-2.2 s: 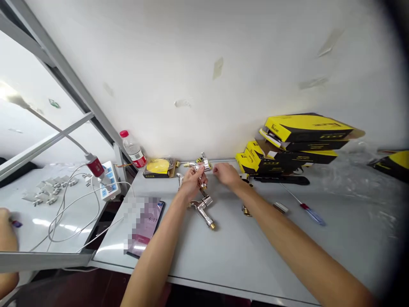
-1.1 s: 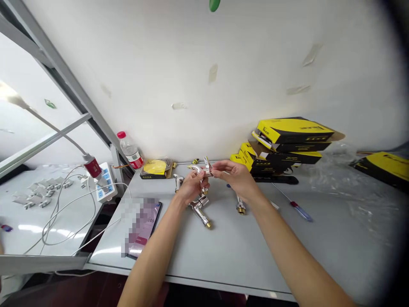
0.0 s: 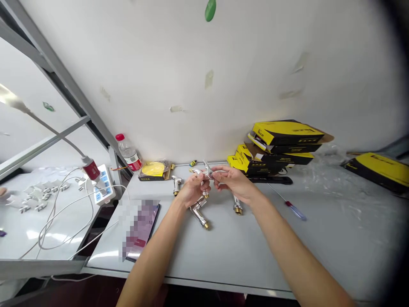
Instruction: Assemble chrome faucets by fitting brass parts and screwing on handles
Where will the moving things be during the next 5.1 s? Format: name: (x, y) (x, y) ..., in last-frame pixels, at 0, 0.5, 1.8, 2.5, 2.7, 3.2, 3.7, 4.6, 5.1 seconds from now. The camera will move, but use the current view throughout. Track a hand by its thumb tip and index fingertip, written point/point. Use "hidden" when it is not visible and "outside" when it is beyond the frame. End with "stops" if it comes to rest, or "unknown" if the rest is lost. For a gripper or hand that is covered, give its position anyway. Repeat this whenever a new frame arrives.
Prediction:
screwdriver with red and blue handle: (291, 206) (299, 205) (242, 184) (243, 185) (243, 186) (244, 178) stops
right hand: (212, 173)/(209, 171) (291, 204)/(293, 204) (249, 184)/(236, 182) (245, 187)/(249, 201) (245, 186)/(250, 200) (247, 177)/(241, 179) (245, 177)/(242, 179) (246, 171)/(246, 177) (243, 172)/(240, 175)

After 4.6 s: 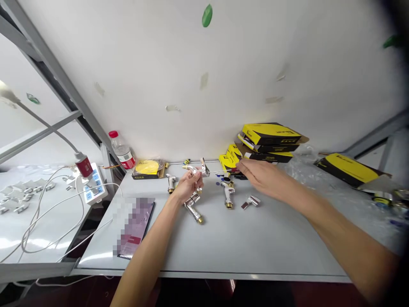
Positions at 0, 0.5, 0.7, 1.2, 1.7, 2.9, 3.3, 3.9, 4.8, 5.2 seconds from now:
left hand: (201, 171)/(201, 171) (200, 171)/(200, 171) (201, 172)/(201, 172) (202, 173)/(201, 173) (201, 174)/(200, 171) (199, 175)/(199, 171) (197, 170)/(195, 170) (194, 167)/(193, 170) (198, 168)/(197, 169) (201, 169)/(201, 170)
right hand: (237, 167)/(237, 173) (235, 169)/(232, 171) (235, 167)/(234, 173) (235, 168)/(235, 177) (236, 170)/(234, 178) (233, 166)/(235, 180) (244, 172)/(250, 187) (232, 184)/(231, 182) (212, 168)/(210, 171) (213, 171)/(211, 170)

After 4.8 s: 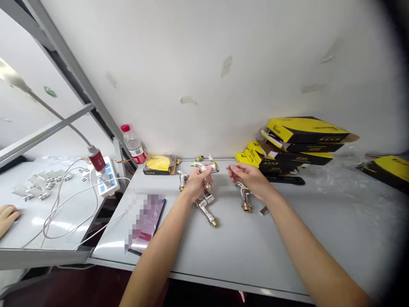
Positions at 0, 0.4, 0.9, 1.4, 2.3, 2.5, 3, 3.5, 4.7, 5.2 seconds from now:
chrome faucet with lever handle: (206, 169) (211, 172) (217, 174) (219, 177) (216, 172) (220, 174) (214, 183) hidden hidden hidden
chrome faucet body with brass ends: (182, 179) (182, 179) (182, 179) (182, 179) (182, 179) (182, 179) (177, 172) (216, 175) (229, 176) (229, 179)
left hand: (214, 166)/(212, 168) (218, 168)/(217, 169) (224, 173)/(221, 173) (229, 178)/(227, 177) (223, 170)/(221, 169) (221, 170)/(223, 173) (187, 176)/(181, 169) (220, 176)/(211, 162) (217, 176)/(215, 169) (218, 175)/(215, 170)
right hand: (229, 167)/(226, 170) (231, 171)/(228, 169) (231, 175)/(228, 174) (232, 178)/(232, 178) (228, 175)/(223, 172) (223, 177)/(222, 174) (219, 182)/(220, 179) (214, 184)/(215, 169) (228, 174)/(223, 173) (227, 176)/(225, 179)

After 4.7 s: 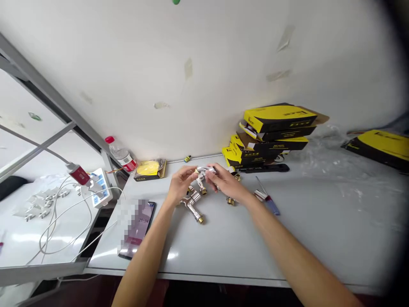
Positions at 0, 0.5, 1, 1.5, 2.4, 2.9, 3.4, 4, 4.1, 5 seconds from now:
chrome faucet body with brass ends: (208, 173) (207, 176) (205, 175) (205, 177) (204, 177) (219, 185) (220, 194) stops
yellow and black valve cartridge: hidden hidden hidden hidden hidden (183, 181) (180, 176) (216, 168) (233, 159) (257, 155)
left hand: (198, 174)/(197, 168) (198, 173)/(197, 169) (199, 173)/(197, 168) (195, 169)/(199, 172) (195, 177)/(199, 178) (184, 185)/(188, 179) (184, 180)/(183, 174) (197, 177)/(195, 168) (189, 174)/(187, 168) (201, 176)/(204, 170)
right hand: (206, 171)/(204, 170) (205, 173)/(205, 176) (204, 173)/(204, 176) (202, 175)/(202, 176) (200, 179)/(200, 176) (212, 179)/(216, 178) (221, 164)/(220, 168) (215, 167)/(216, 168) (228, 156)/(230, 158) (250, 157)/(246, 154)

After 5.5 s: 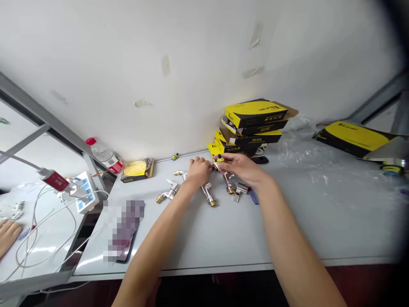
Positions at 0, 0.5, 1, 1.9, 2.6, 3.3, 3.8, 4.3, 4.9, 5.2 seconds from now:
chrome faucet body with brass ends: (207, 190) (207, 190) (207, 190) (190, 165) (193, 169) (191, 169) stops
yellow and black valve cartridge: (219, 159) (208, 168) (207, 167) (206, 163) hidden hidden hidden hidden hidden hidden
chrome lever handle: (212, 165) (202, 164) (206, 173) (214, 159) (204, 162) (202, 166) (201, 168) (202, 171) (196, 162) (197, 166)
left hand: (210, 166)/(209, 168) (197, 170)/(198, 168) (200, 172)/(202, 169) (193, 166)/(194, 166) (195, 166)/(199, 168) (191, 164)/(196, 168) (191, 164)/(195, 167) (193, 165)/(197, 166) (189, 163)/(194, 172) (189, 164)/(193, 170)
right hand: (218, 165)/(213, 159) (205, 174)/(206, 163) (203, 180)/(197, 168) (211, 159)/(206, 157) (199, 164)/(200, 154) (201, 168)/(199, 163) (201, 166)/(198, 158) (201, 164)/(201, 160) (199, 171)/(196, 157) (198, 168)/(199, 164)

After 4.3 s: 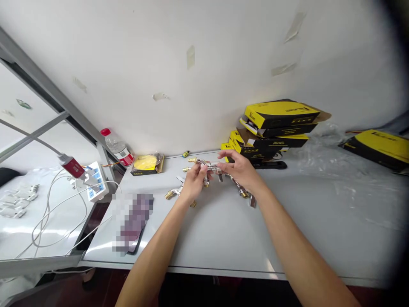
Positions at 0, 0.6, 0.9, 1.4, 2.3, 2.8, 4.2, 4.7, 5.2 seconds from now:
chrome faucet body with brass ends: (205, 168) (203, 167) (202, 166) (203, 167) (203, 166) (205, 165) (172, 160) (166, 162) (171, 162)
chrome lever handle: (217, 171) (212, 161) (213, 165) (215, 171) (213, 167) (214, 168) (169, 153) (161, 154) (167, 156)
left hand: (208, 164)/(211, 165) (204, 161)/(208, 171) (205, 162)/(207, 168) (206, 163)/(206, 170) (204, 163)/(205, 169) (206, 164)/(206, 166) (168, 154)/(170, 156) (161, 155)/(163, 158) (168, 157)/(172, 160)
right hand: (218, 164)/(216, 160) (214, 170)/(211, 156) (213, 167)/(213, 163) (216, 165)/(212, 165) (209, 161)/(212, 165) (213, 158)/(217, 169) (316, 211)/(311, 216) (306, 213)/(302, 220) (305, 213)/(302, 218)

